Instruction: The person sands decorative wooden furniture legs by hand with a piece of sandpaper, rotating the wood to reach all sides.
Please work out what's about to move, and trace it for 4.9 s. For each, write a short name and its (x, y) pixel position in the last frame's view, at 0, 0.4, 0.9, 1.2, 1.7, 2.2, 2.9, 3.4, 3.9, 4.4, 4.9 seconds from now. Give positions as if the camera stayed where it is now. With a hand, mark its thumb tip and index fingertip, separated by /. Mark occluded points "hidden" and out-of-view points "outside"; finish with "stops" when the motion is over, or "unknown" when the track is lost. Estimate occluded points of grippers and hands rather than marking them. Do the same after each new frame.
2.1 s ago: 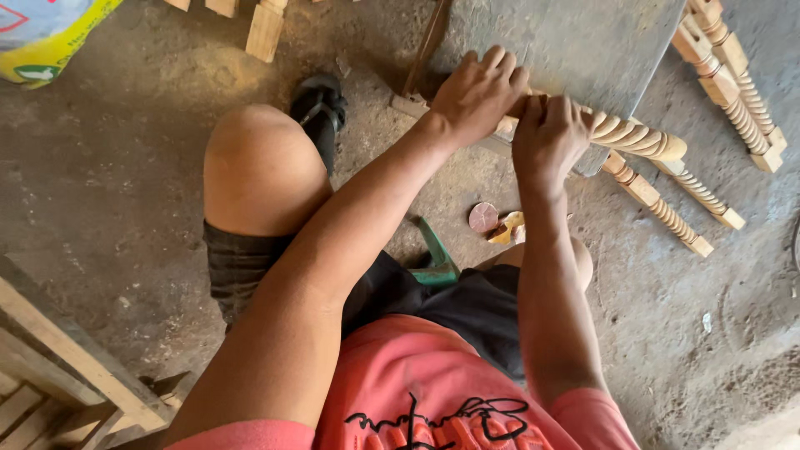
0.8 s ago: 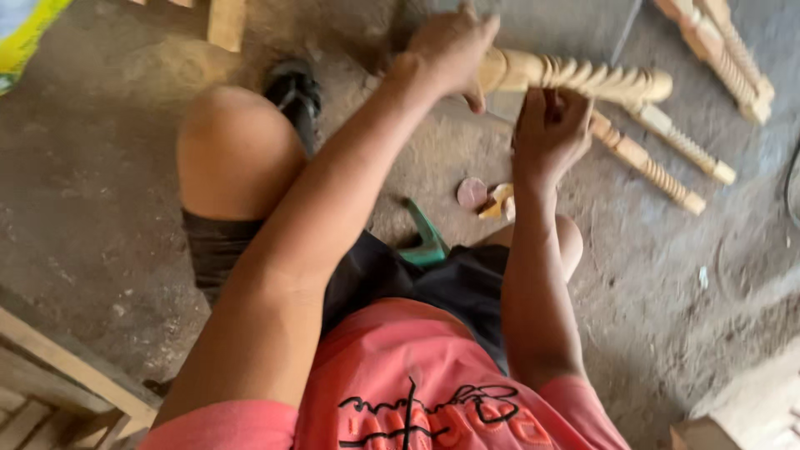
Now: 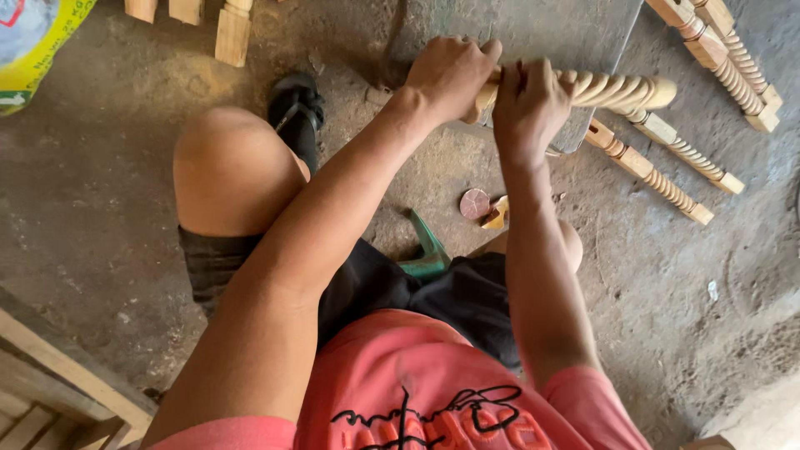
worn reddish-brown sandpaper piece: (516, 79) (501, 110) (502, 82) (509, 107) (503, 51) (503, 116) (506, 41) (520, 120) (513, 104) (506, 88) (503, 113)
left hand: (487, 82)/(473, 71) (466, 72)/(468, 70) (458, 76)/(472, 58) (453, 79)/(467, 62) (454, 84)/(460, 64) (449, 79)/(465, 58) (458, 80)/(473, 53) (464, 88)/(475, 51) (461, 86)/(469, 53) stops
right hand: (516, 62)/(517, 83) (509, 90)/(512, 103) (506, 65)/(508, 85) (508, 66)/(511, 81) (503, 48)/(506, 70) (502, 73)/(503, 95) (505, 50)/(511, 53) (514, 101)/(520, 122) (503, 40)/(502, 58) (511, 80)/(508, 93) (506, 86)/(506, 101)

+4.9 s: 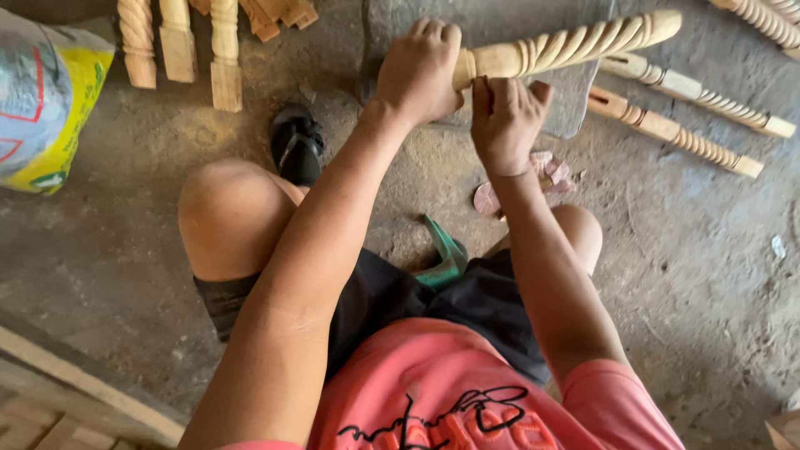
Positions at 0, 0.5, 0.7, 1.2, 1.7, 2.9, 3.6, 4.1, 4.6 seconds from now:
spiral-carved wooden leg with rounded tip: (545, 51) (541, 43) (539, 33) (541, 37) (552, 39) (540, 48) (543, 59) stops
worn reddish-brown sandpaper piece: (489, 95) (525, 135) (525, 146) (520, 76) (487, 35) (484, 75) (489, 25) (489, 12) (480, 55)
left hand: (443, 73)/(446, 46) (444, 102)/(436, 29) (447, 117)/(437, 46) (432, 73)/(442, 41) (449, 69)/(445, 37) (431, 46)/(448, 34) (449, 46)/(448, 30) (433, 37)/(447, 29) (436, 41)/(445, 29)
right hand: (486, 67)/(490, 82) (511, 118)/(520, 128) (517, 135)/(523, 148) (515, 69)/(524, 82) (481, 22)/(494, 37) (484, 61)/(488, 78) (488, 28)/(496, 30) (492, 18)/(494, 28) (492, 28)/(496, 42)

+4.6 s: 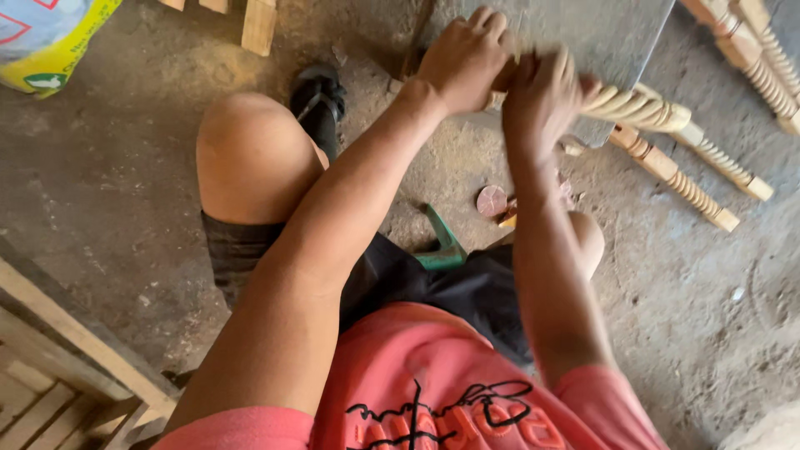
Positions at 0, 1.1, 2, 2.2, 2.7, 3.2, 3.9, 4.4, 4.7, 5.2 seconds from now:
spiral-carved wooden leg with rounded tip: (576, 94) (583, 84) (571, 97) (570, 99) (572, 93) (570, 101) (639, 200) stops
worn reddish-brown sandpaper piece: (520, 70) (527, 78) (523, 40) (519, 37) (519, 77) (484, 146) (487, 201) (476, 202) (476, 196) (487, 188)
left hand: (482, 47)/(493, 38) (472, 57)/(488, 49) (492, 59)/(490, 41) (475, 64)/(486, 50) (472, 48)/(483, 48) (473, 74)/(490, 46) (491, 222)/(492, 203) (478, 213)/(472, 198) (468, 190)/(467, 188) (484, 216)/(480, 188)
right hand: (538, 48)/(538, 62) (534, 67)/(537, 79) (518, 54)/(529, 60) (521, 53)/(531, 56) (526, 60)/(524, 75) (483, 135)/(487, 151) (504, 203)/(504, 195) (499, 205)/(500, 206) (503, 202)/(505, 200) (495, 185)/(494, 185)

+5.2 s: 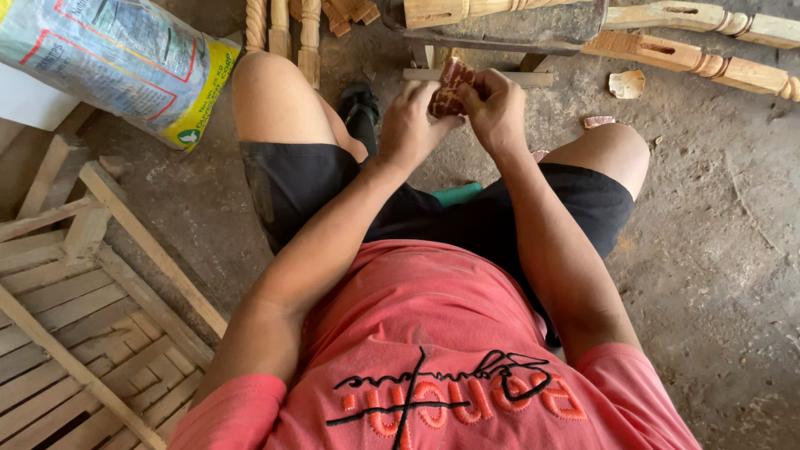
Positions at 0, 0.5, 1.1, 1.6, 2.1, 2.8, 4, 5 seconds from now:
spiral-carved wooden leg with rounded tip: (525, 3) (525, 3) (525, 3) (525, 3) outside outside outside (547, 3)
worn reddish-brown sandpaper piece: (452, 90) (444, 88) (437, 90) (467, 78) (527, 63) (492, 9) (493, 17) hidden
left hand: (460, 118)/(437, 87) (431, 90)/(444, 84) (423, 97)/(435, 93) (468, 98)/(472, 74) (471, 56)/outside (463, 61)/(454, 13) (468, 42)/(462, 18) (468, 54)/(462, 21)
right hand: (464, 87)/(467, 91) (441, 84)/(442, 69) (417, 137)/(422, 79) (451, 104)/(451, 66) (521, 58)/(520, 39) (495, 11)/(498, 4) (494, 22)/(492, 16) outside/(509, 2)

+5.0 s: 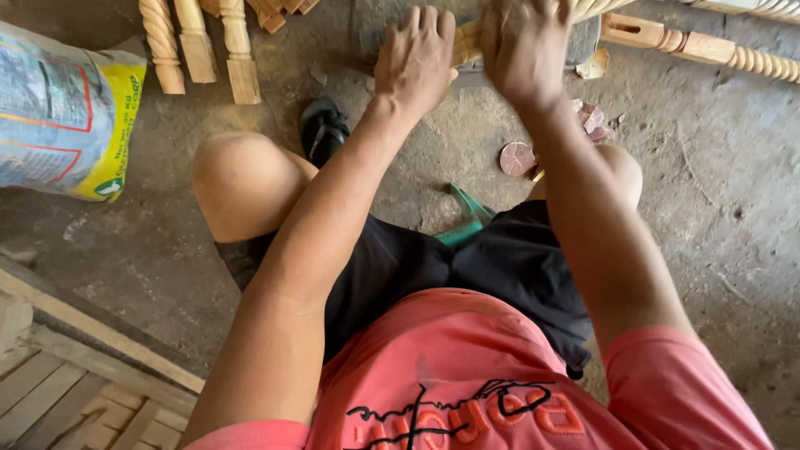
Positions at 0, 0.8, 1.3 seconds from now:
worn reddish-brown sandpaper piece: hidden outside (516, 88)
left hand: (445, 57)/(439, 22) (451, 76)/(435, 31) (447, 87)/(435, 43)
right hand: (498, 6)/(500, 7) (512, 11)/outside (510, 104)/(508, 82)

